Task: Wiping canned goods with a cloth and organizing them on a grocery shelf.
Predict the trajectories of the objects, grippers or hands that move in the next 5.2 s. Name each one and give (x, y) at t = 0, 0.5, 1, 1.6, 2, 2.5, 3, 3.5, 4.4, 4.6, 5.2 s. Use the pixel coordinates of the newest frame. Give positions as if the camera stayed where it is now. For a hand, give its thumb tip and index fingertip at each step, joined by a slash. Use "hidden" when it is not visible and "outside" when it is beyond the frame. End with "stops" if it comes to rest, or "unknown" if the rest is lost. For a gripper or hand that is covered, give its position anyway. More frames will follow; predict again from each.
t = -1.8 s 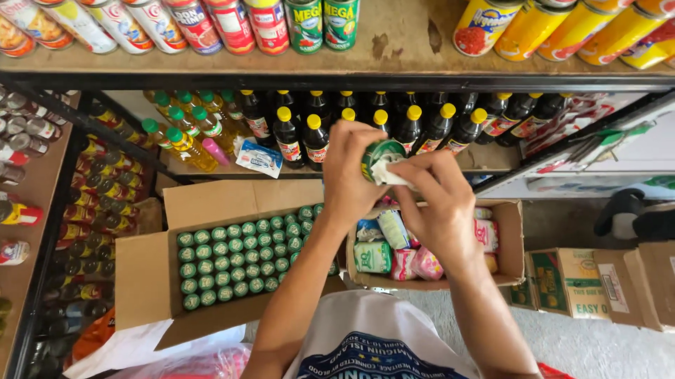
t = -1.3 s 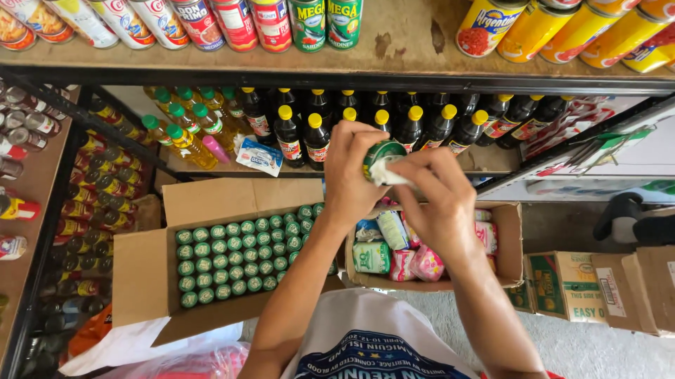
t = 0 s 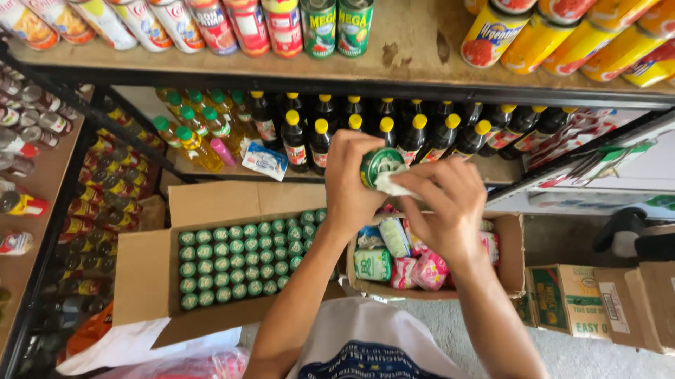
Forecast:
green Mega sardine can: (382, 168) (404, 177) (396, 171) (376, 164) (393, 178) (383, 161) (391, 161) (381, 145) (378, 160) (375, 155) (368, 151)
small white cloth: (391, 183) (420, 150) (411, 143) (390, 160) (408, 159) (396, 154) (413, 159) (395, 164) (399, 156) (394, 159) (397, 149)
left hand: (396, 169)/(386, 145) (414, 176)/(395, 153) (386, 151)/(398, 141) (367, 129)/(381, 130) (385, 153)/(402, 153) (378, 139)/(384, 138) (397, 147)/(389, 132) (381, 137)/(378, 139) (364, 144)/(377, 147) (368, 141)/(376, 148) (368, 139)/(368, 142)
right hand: (400, 183)/(396, 179) (437, 165)/(423, 146) (399, 214)/(412, 151) (376, 231)/(390, 167) (393, 223)/(409, 161) (377, 221)/(400, 160) (397, 213)/(415, 160) (380, 237)/(387, 170) (383, 216)/(391, 156) (378, 231)/(383, 168) (384, 237)/(390, 160)

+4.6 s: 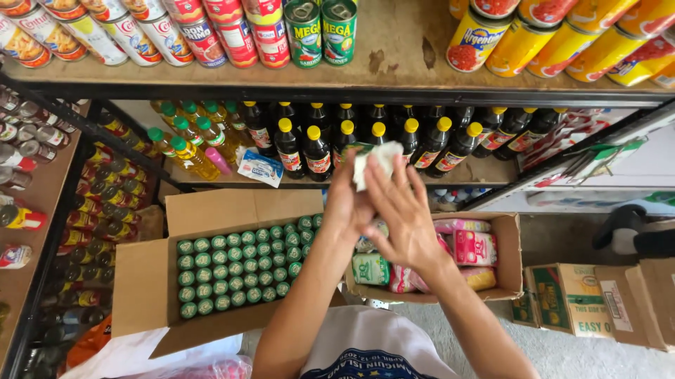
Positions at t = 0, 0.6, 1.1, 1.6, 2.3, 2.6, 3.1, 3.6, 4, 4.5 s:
green Mega sardine can: (362, 160) (351, 158) (365, 157) (351, 166) (375, 184) (363, 159) (393, 91) outside outside outside
small white cloth: (377, 163) (378, 154) (376, 197) (367, 193) (405, 174) (403, 197) (406, 125) outside outside outside
left hand: (354, 147)/(363, 154) (353, 145)/(355, 148) (369, 158)/(361, 132) (342, 156)/(353, 132) (387, 167)/(399, 163) (374, 153)/(370, 129) (378, 108)/(371, 83) (366, 85)/(361, 68) (372, 88)/(368, 70) (371, 86)/(368, 66)
right hand: (363, 234)/(366, 173) (368, 240)/(373, 164) (375, 209)/(374, 174) (363, 232)/(371, 165) (396, 206)/(415, 143) (390, 212)/(397, 176) (369, 133)/(392, 115) (378, 10)/outside outside outside

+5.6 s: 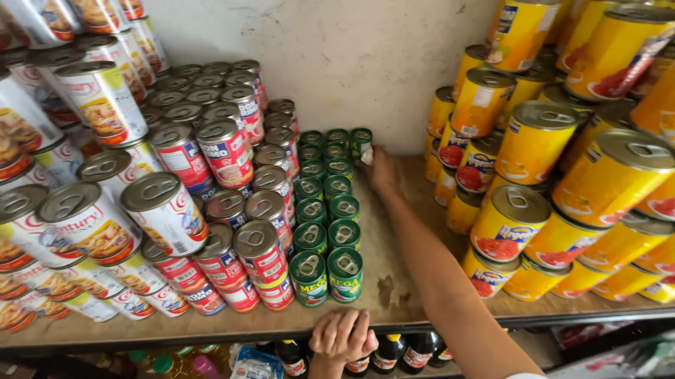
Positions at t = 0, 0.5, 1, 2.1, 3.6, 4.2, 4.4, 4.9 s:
green Mega sardine can: (361, 144) (352, 158) (352, 158) (352, 158) (352, 158) hidden hidden hidden
small white cloth: (366, 155) (375, 165) (379, 358) (387, 203) (356, 162) outside outside outside
left hand: (371, 333)/(367, 312) (367, 330)/(363, 305) outside (333, 310)/(329, 307) (338, 321)/(333, 303) outside outside outside
right hand: (356, 163)/(368, 152) (375, 172)/(371, 160) (368, 350)/(356, 340) (382, 202)/(376, 188) (355, 165)/(352, 158) outside/(362, 365) outside outside

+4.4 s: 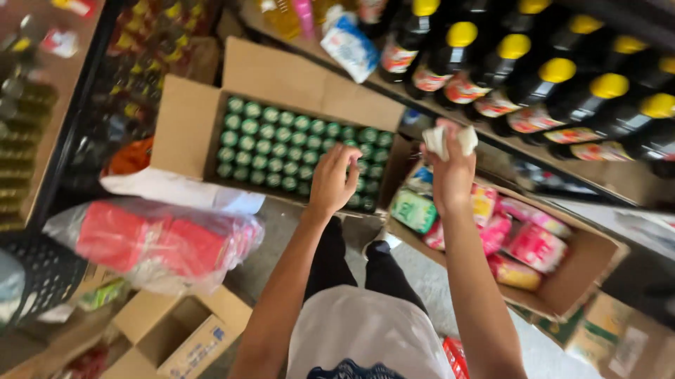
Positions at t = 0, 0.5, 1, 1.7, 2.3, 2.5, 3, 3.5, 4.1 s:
small white cloth: (448, 141) (427, 187) (431, 206) (438, 199) (487, 227) (575, 200) (525, 189) (520, 196) (577, 128)
green Mega sardine can: hidden hidden (353, 149) (452, 157) (524, 146) (539, 185) (560, 137) (558, 112) (545, 134)
left hand: (356, 162)/(361, 157) (350, 163)/(344, 149) (360, 160)/(349, 142) (442, 154)/(448, 136) (492, 127)/(534, 117) (513, 146)/(552, 114) (525, 121)/(544, 101) (546, 90)/(557, 78) (551, 87)/(546, 63)
right hand: (453, 130)/(447, 123) (429, 182)/(421, 177) (429, 213)/(433, 200) (428, 224)/(458, 173) (446, 283)/(524, 198) (512, 273)/(630, 158) (477, 266)/(566, 162) (479, 253)/(568, 156) (504, 209)/(626, 102)

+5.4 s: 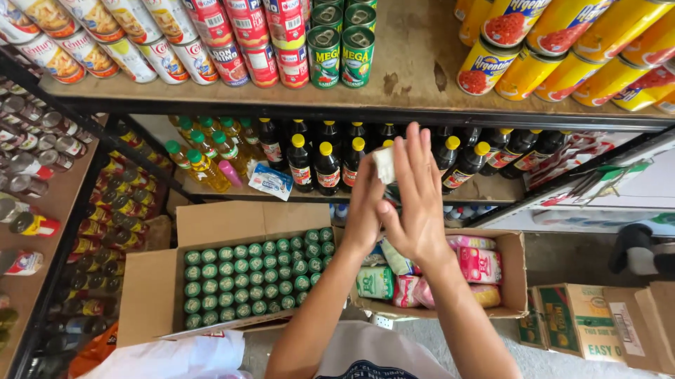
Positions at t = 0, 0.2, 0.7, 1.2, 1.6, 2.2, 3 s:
small white cloth: (385, 164) (368, 210) (372, 211) (370, 218) (375, 201) (369, 204) (385, 188)
green Mega sardine can: (387, 181) (372, 166) (376, 169) (373, 168) (372, 177) (379, 171) (385, 168)
left hand: (381, 170)/(389, 155) (364, 158)/(381, 149) (365, 164)/(381, 151) (355, 160)/(376, 161) (363, 165)/(371, 153) (359, 165)/(367, 161) (385, 166)/(382, 154)
right hand: (376, 211)/(396, 145) (362, 249)/(375, 190) (366, 250)/(381, 185) (366, 259)/(376, 195) (373, 236)/(385, 176) (370, 236)/(375, 182) (387, 218)/(391, 165)

